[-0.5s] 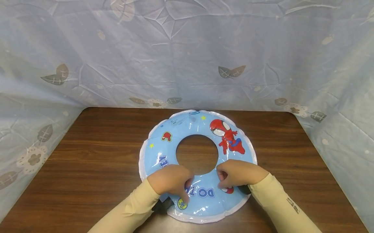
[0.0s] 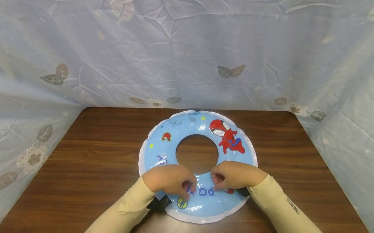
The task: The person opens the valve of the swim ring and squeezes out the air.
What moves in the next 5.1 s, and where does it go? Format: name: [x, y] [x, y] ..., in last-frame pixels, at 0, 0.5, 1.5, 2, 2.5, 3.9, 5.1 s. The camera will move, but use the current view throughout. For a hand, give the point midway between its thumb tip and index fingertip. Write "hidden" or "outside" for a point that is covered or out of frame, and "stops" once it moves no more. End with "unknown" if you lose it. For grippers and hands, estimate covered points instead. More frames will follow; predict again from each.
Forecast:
left hand: [188, 194] [178, 183] [164, 152] [169, 152] [171, 162] [195, 134] [168, 133]
right hand: [216, 187] [219, 183] [231, 156] [226, 155] [224, 162] [204, 133] [225, 138]

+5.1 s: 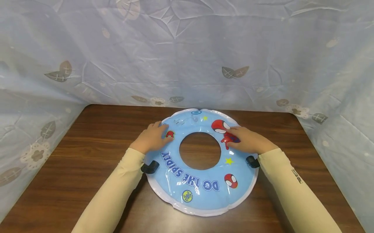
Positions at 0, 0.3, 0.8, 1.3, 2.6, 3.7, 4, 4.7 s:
left hand: [170, 132] [156, 134] [163, 141] [177, 173] unknown
right hand: [226, 138] [231, 142] [231, 148] [221, 170] [222, 157] [221, 158] [221, 158] [222, 155]

